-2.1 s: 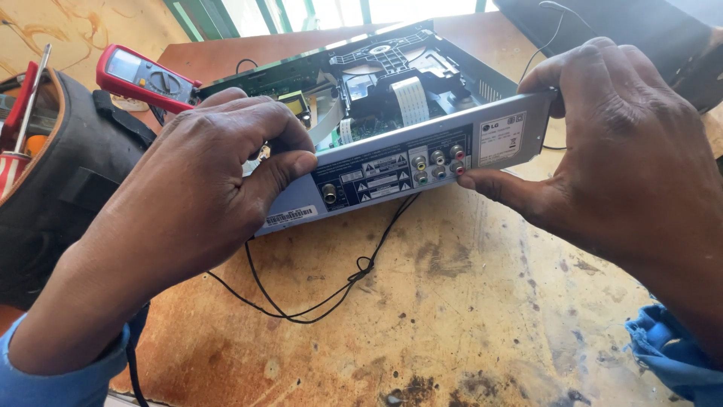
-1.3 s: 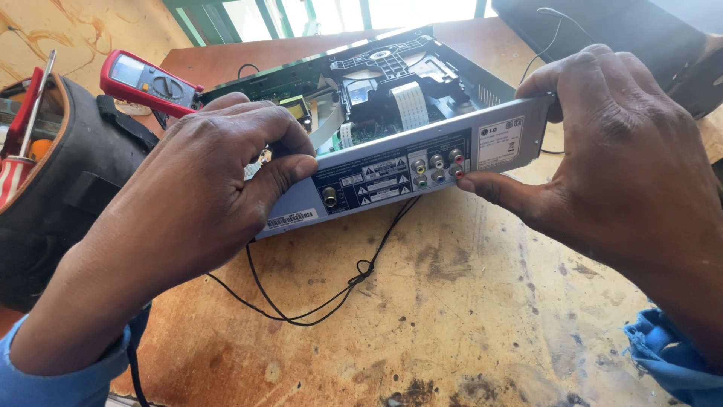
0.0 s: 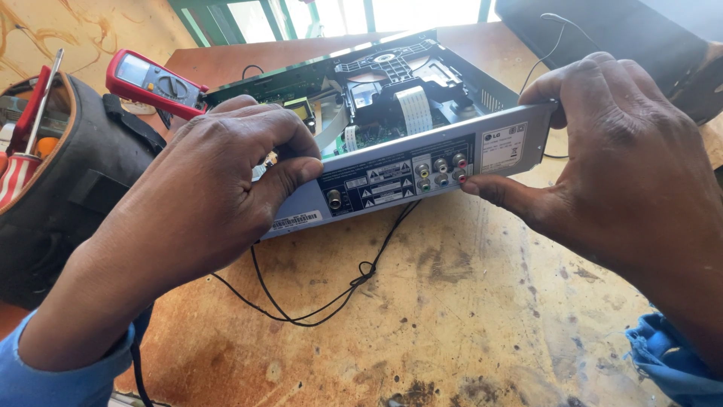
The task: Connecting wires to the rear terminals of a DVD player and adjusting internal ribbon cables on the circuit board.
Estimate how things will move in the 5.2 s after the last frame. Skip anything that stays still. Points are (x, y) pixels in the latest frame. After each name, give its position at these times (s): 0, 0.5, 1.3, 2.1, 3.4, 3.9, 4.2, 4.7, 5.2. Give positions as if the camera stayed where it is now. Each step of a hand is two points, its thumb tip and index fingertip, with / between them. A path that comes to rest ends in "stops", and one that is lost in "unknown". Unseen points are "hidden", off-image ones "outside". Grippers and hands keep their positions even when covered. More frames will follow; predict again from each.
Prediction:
left hand: (309, 167)/(305, 172) (313, 170)/(305, 176) (319, 178)/(311, 176) (320, 180)/(312, 180) (315, 171)/(308, 170) stops
right hand: (465, 188)/(539, 105) (465, 187)/(534, 117) (507, 120)/(554, 90) (447, 165)/(524, 92) (509, 114)/(526, 115) (506, 126)/(532, 116) (511, 128)/(536, 117) stops

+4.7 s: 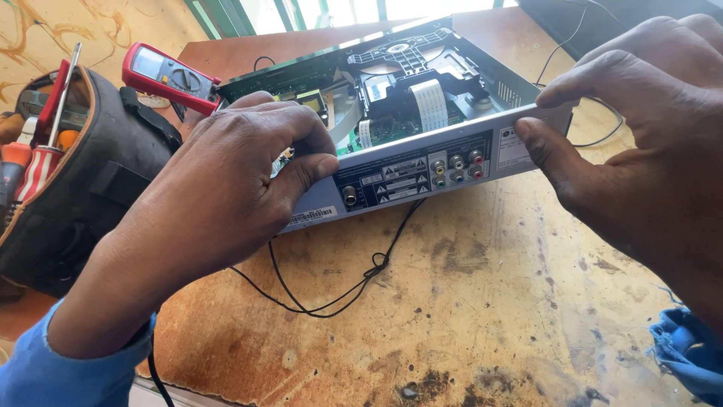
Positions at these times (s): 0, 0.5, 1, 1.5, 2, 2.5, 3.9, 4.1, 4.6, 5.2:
knotted black wire with yellow plug: (376, 265) (376, 265) (376, 265) (376, 265) (376, 265) (376, 265) (429, 271) (438, 273) (448, 281) (442, 295)
left hand: (330, 164)/(323, 167) (328, 165)/(323, 169) (323, 159)/(322, 162) (322, 147)/(320, 153) (322, 150)/(321, 152) (324, 151)/(322, 154) (335, 167)/(328, 171) (331, 170)/(327, 173) (337, 188)/(329, 186) (332, 178)/(327, 180)
right hand: (524, 116)/(558, 101) (526, 116)/(559, 103) (526, 115)/(572, 119) (470, 177)/(574, 205) (467, 177)/(572, 203) (475, 186)/(578, 201) (463, 272)/(497, 229) (483, 281)/(531, 233) (504, 224)/(576, 256) (491, 191)/(569, 233)

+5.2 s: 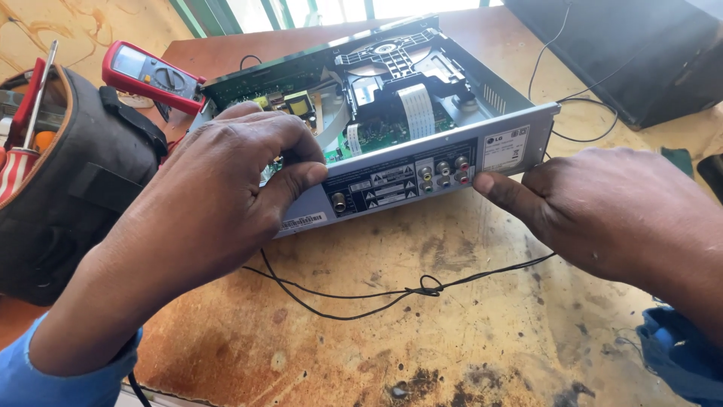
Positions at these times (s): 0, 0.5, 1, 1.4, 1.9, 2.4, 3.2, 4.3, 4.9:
open LG DVD player: (373, 127) (373, 112) (369, 103) (370, 103) (371, 105) (372, 104) (372, 106) (376, 114) (379, 121)
knotted black wire with yellow plug: (429, 287) (374, 281) (374, 281) (374, 281) (374, 281) (374, 281) (374, 281) (381, 290) (419, 291)
left hand: (318, 173)/(313, 175) (298, 136)/(299, 143) (294, 121)/(294, 129) (294, 122)/(295, 127) (295, 125)/(295, 130) (296, 124)/(298, 132) (299, 131)/(299, 141) (316, 148)/(312, 155) (320, 166)/(313, 171)
right hand: (477, 185)/(554, 225) (482, 161)/(569, 223) (486, 154)/(539, 207) (487, 154)/(542, 207) (478, 160)/(534, 202) (477, 161)/(536, 205) (475, 164)/(554, 215) (461, 219)/(487, 214) (492, 226)/(558, 243)

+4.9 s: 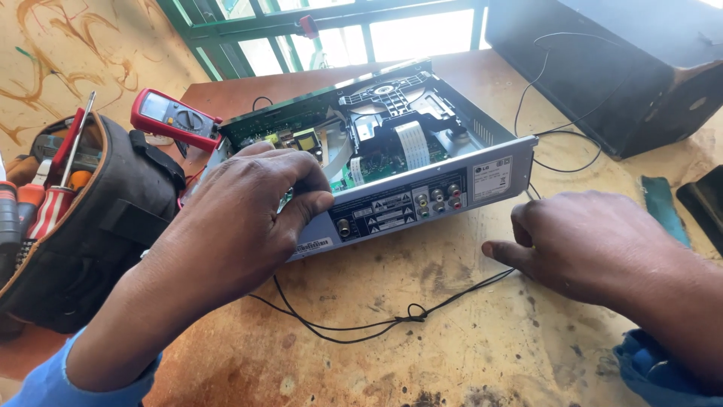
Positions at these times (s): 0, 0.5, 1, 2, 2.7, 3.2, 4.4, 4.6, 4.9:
open LG DVD player: (376, 161) (372, 169) (379, 168) (366, 174) (369, 170) (368, 181) (418, 226) (419, 220) (392, 221)
knotted black wire with yellow plug: (413, 315) (443, 334) (467, 351) (414, 368) (414, 368) (414, 368) (414, 368) (414, 368) hidden
left hand: (324, 201)/(318, 205) (361, 222)/(352, 226) (406, 212)/(392, 222) (410, 211)/(381, 214) (242, 122)/(243, 129) (238, 126)/(235, 147) (241, 198)/(236, 235) (262, 143)/(259, 160) (273, 152)/(266, 149)
right hand: (486, 253)/(549, 268) (490, 235)/(556, 259) (497, 207)/(546, 232) (507, 199)/(514, 234) (455, 182)/(479, 249) (483, 174)/(487, 217) (496, 119)/(509, 159) (496, 120)/(502, 145) (503, 118)/(503, 147)

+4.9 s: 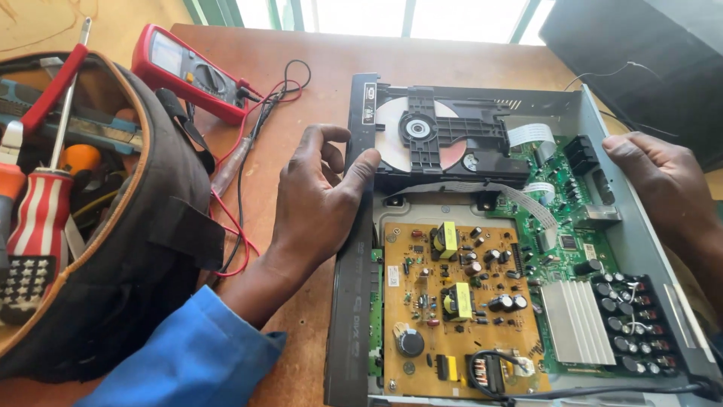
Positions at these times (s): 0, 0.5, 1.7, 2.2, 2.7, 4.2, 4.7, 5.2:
open LG DVD player: (497, 243) (496, 245) (499, 234) (486, 224) (489, 225) (493, 228) (492, 230) (486, 232)
left hand: (373, 154)/(352, 147) (375, 166)/(340, 138) (377, 175)/(352, 141) (377, 184)/(354, 137) (380, 192)/(354, 139) (382, 195)/(356, 141) (381, 205)/(357, 142) (373, 206)/(343, 145)
right hand: (612, 140)/(598, 168) (616, 139)/(602, 171) (619, 145)/(597, 167) (615, 150)/(596, 169) (593, 157)/(611, 158) (578, 165)/(598, 145) (593, 153)/(611, 166) (583, 145)/(598, 165)

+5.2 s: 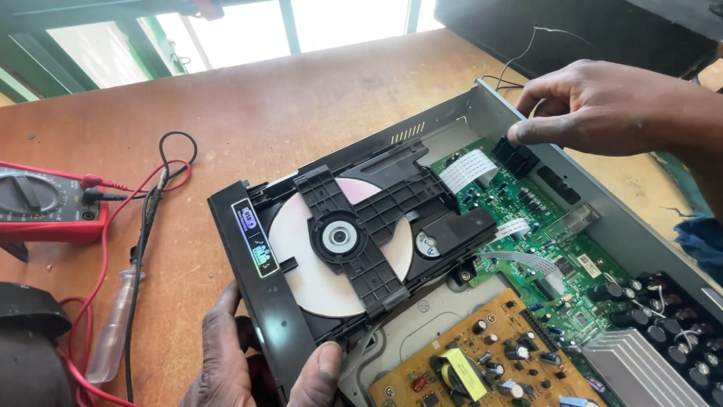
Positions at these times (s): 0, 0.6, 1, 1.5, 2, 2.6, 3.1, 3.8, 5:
left hand: (332, 343)/(245, 273) (325, 348)/(247, 273) (322, 350)/(237, 284) (315, 352)/(230, 287) (323, 348)/(235, 286) (319, 351)/(241, 286) (316, 350)/(243, 285) (316, 346)/(243, 282) (297, 349)/(235, 285)
right hand: (506, 133)/(524, 142) (499, 125)/(521, 141) (492, 143)/(543, 147) (503, 110)/(506, 121) (496, 147)/(521, 142) (498, 149)/(530, 148) (492, 151)/(520, 141) (492, 140)/(513, 118) (514, 137)/(527, 139)

